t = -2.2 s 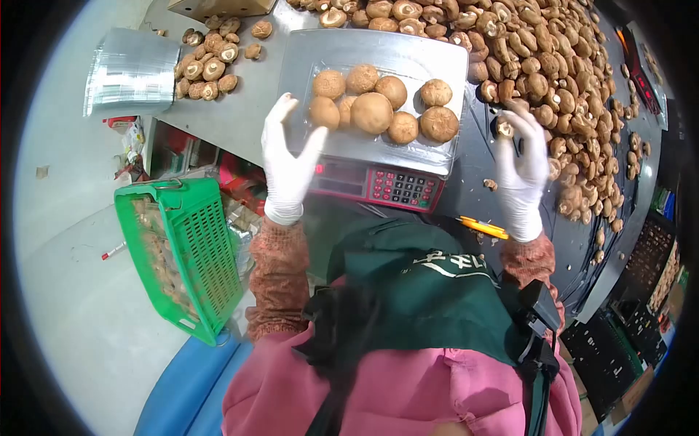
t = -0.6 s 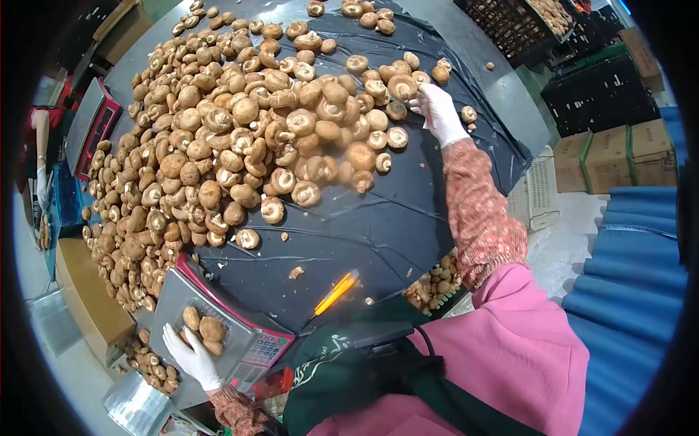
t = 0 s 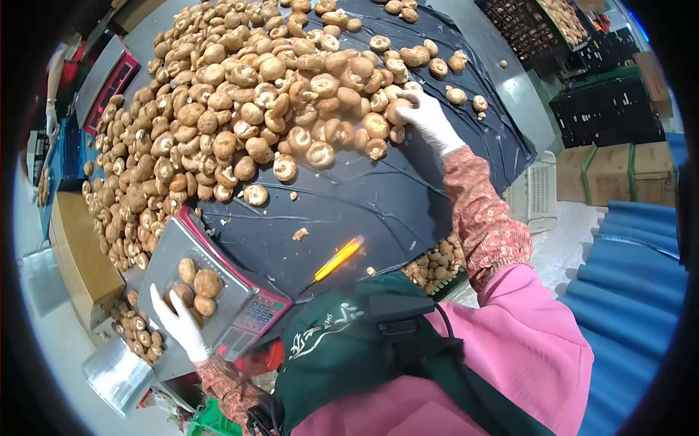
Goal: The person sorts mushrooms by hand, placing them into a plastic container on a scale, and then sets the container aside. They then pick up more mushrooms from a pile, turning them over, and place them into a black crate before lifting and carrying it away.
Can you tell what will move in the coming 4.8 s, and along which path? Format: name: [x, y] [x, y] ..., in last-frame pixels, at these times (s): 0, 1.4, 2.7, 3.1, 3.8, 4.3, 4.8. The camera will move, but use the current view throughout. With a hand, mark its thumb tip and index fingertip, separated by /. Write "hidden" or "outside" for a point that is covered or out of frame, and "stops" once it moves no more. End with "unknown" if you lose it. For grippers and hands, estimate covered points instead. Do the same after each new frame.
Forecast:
clear plastic tray of mushrooms: [192, 292] [192, 292] [192, 292] [192, 292] [193, 289] [141, 298] [79, 277]
round brown mushroom: [400, 111] [190, 242] [185, 281] [185, 281] [191, 272] [131, 285] [70, 270]
left hand: [170, 295]/[152, 286] [200, 289]/[169, 289] [161, 378]/[153, 375] [191, 292]/[173, 280] [178, 341]/[175, 333] [137, 341]/[134, 333] [90, 344]/[83, 345]
right hand: [398, 107]/[397, 95] [188, 259]/[182, 228] [199, 245]/[191, 231] [199, 287]/[175, 279] [225, 277]/[224, 263] [148, 293]/[144, 278] [77, 273]/[78, 264]

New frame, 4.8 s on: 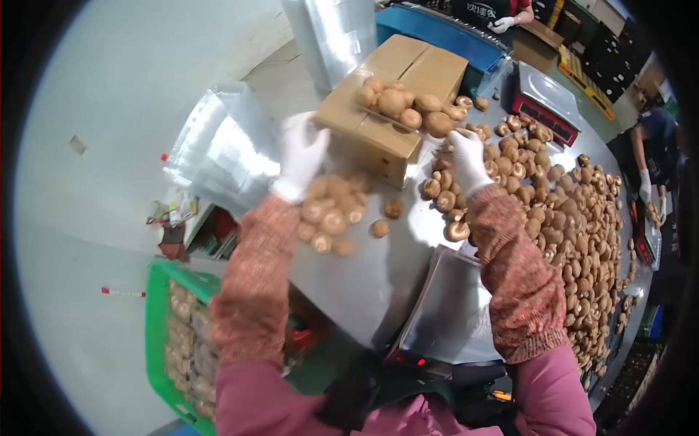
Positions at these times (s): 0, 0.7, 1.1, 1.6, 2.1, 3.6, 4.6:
clear plastic tray of mushrooms: [398, 107] [411, 65] [411, 65] [411, 65] hidden hidden hidden
clear plastic tray: hidden hidden [482, 282] [491, 328] stops
smooth pale mushroom: hidden hidden hidden hidden hidden [513, 377] [499, 381]
mushroom with cracked cap: hidden hidden hidden hidden hidden [585, 382] [567, 388]
left hand: [323, 131]/[312, 111] [198, 163]/[189, 163] [454, 329]/[457, 329] [487, 372]/[503, 360] [556, 387]/[567, 380] [574, 397]/[570, 395] [579, 378]/[573, 381]
right hand: [448, 132]/[448, 127] [580, 315]/[582, 299] [577, 397]/[580, 386] [564, 412]/[564, 406] [586, 361]/[589, 359] [588, 390]/[588, 381] [597, 383]/[599, 374]

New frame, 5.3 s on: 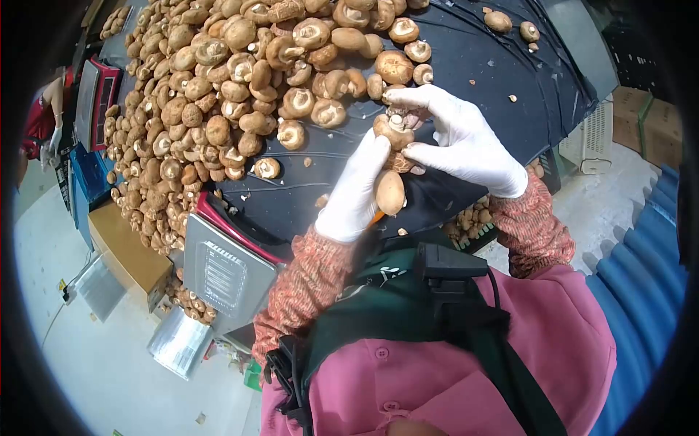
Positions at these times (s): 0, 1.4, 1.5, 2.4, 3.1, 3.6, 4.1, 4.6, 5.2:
smooth pale mushroom: [390, 193] [227, 278] [228, 290] stops
mushroom with cracked cap: [400, 161] [225, 265] stops
speckled brown mushroom: [393, 131] [220, 294] [220, 296] [220, 285] [203, 308] [193, 288] hidden hidden hidden
large brown mushroom: [394, 66] [394, 66] [394, 66] [394, 66] [394, 66] [394, 66] [394, 66] [390, 65] [418, 64]
left hand: [372, 132]/[401, 122] [224, 288]/[209, 279] [216, 286]/[203, 279] [228, 290]/[210, 286] [206, 305]/[201, 311] [199, 296]/[192, 300] [214, 300]/[192, 297] [261, 258]/[239, 242] [307, 223]/[295, 197]
right hand: [408, 151]/[390, 97] [387, 143]/[375, 120] [390, 143]/[378, 120] [387, 146]/[376, 124] [386, 175]/[372, 154] [389, 212]/[376, 193] [412, 154]/[405, 136] [397, 78]/[393, 43] [415, 77]/[426, 34]

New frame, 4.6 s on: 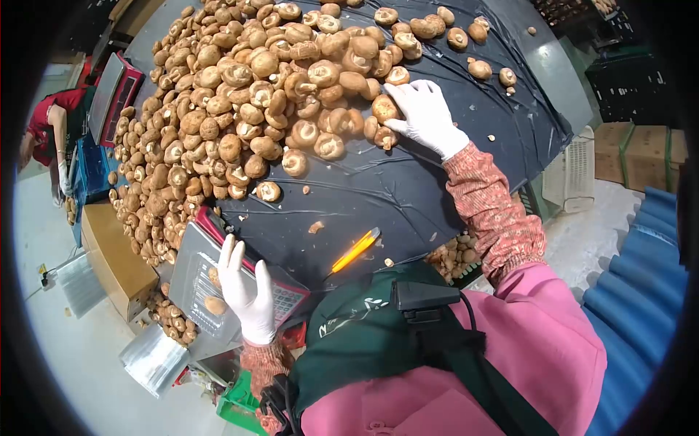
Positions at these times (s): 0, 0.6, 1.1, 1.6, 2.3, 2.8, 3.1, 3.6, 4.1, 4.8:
large brown mushroom: [386, 108] [409, 107] [455, 113] hidden hidden hidden hidden hidden hidden hidden
round tan mushroom: [398, 76] [398, 76] [398, 76] [398, 76] [421, 74] [365, 176] [353, 187] [347, 178] [345, 169] [340, 181]
wide brown mushroom with stem: hidden hidden hidden hidden [354, 77] [354, 77] [353, 71] [363, 79] [352, 102] hidden
left hand: [258, 265]/[240, 243] [306, 233]/[299, 205] [352, 217]/[352, 187] [345, 219]/[343, 192] [355, 203]/[353, 175] [338, 146]/[366, 143] [341, 163]/[361, 161] [325, 147]/[348, 144] [321, 134]/[343, 122] [324, 148]/[344, 144]
right hand: [391, 118]/[390, 87] [406, 116]/[417, 80] [480, 113]/[442, 107] [486, 205]/[482, 184] [441, 64]/[415, 72] [385, 128]/[375, 109] [359, 77]/[360, 59] [382, 74]/[368, 70] [369, 100]/[356, 89] [369, 59]/[368, 30]

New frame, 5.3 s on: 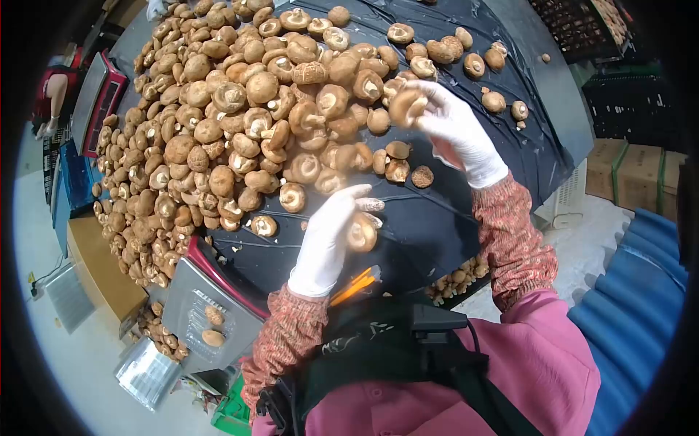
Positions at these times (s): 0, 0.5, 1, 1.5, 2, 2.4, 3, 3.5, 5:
round tan mushroom: [360, 233] [366, 253] [366, 256] [371, 260] [357, 262] [300, 336] hidden hidden hidden
brown mushroom with stem: [407, 107] [368, 213] [370, 212] [384, 229] [372, 229] [317, 293] hidden hidden hidden
pale tan mushroom: hidden [421, 66] [437, 89] [371, 213] [353, 211] [324, 261] [194, 337] stops
round brown mushroom: hidden hidden hidden hidden [445, 85] [367, 170] [197, 318] stops
left hand: [346, 200]/[367, 188] [363, 206]/[373, 188] [369, 217]/[362, 182] [366, 222]/[383, 215] [330, 206]/[364, 203] [312, 279]/[327, 256] [199, 343]/[190, 337] [200, 354]/[178, 351] [188, 348]/[182, 338]
right hand: [418, 118]/[402, 86] [429, 80]/[430, 59] [460, 93]/[440, 87] [428, 97]/[431, 68] [469, 85]/[441, 85] [380, 170]/[354, 144] [206, 323]/[182, 313] [232, 299]/[221, 277] [340, 270]/[340, 245]

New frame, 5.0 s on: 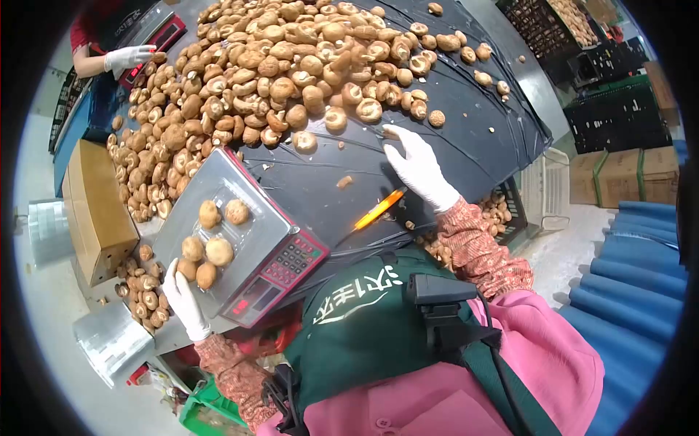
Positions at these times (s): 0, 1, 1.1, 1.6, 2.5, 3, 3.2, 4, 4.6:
mushroom with white underside: [502, 87] [502, 87] [502, 87] [503, 89] [471, 110] [435, 102] [458, 135] hidden hidden
left hand: [178, 274]/[175, 262] [251, 159]/[243, 132] [260, 151]/[257, 122] [291, 135]/[291, 108] [451, 106]/[450, 66] [467, 92]/[444, 68] [471, 131]/[466, 94] [431, 127]/[430, 115] [436, 131]/[435, 122]
right hand: [386, 150]/[387, 129] [467, 59]/[469, 44] [475, 60]/[476, 47] [510, 96]/[512, 84] [491, 76]/[481, 93] [482, 92]/[467, 96] [479, 109]/[465, 92] [506, 68]/[492, 69] [510, 94]/[509, 88]

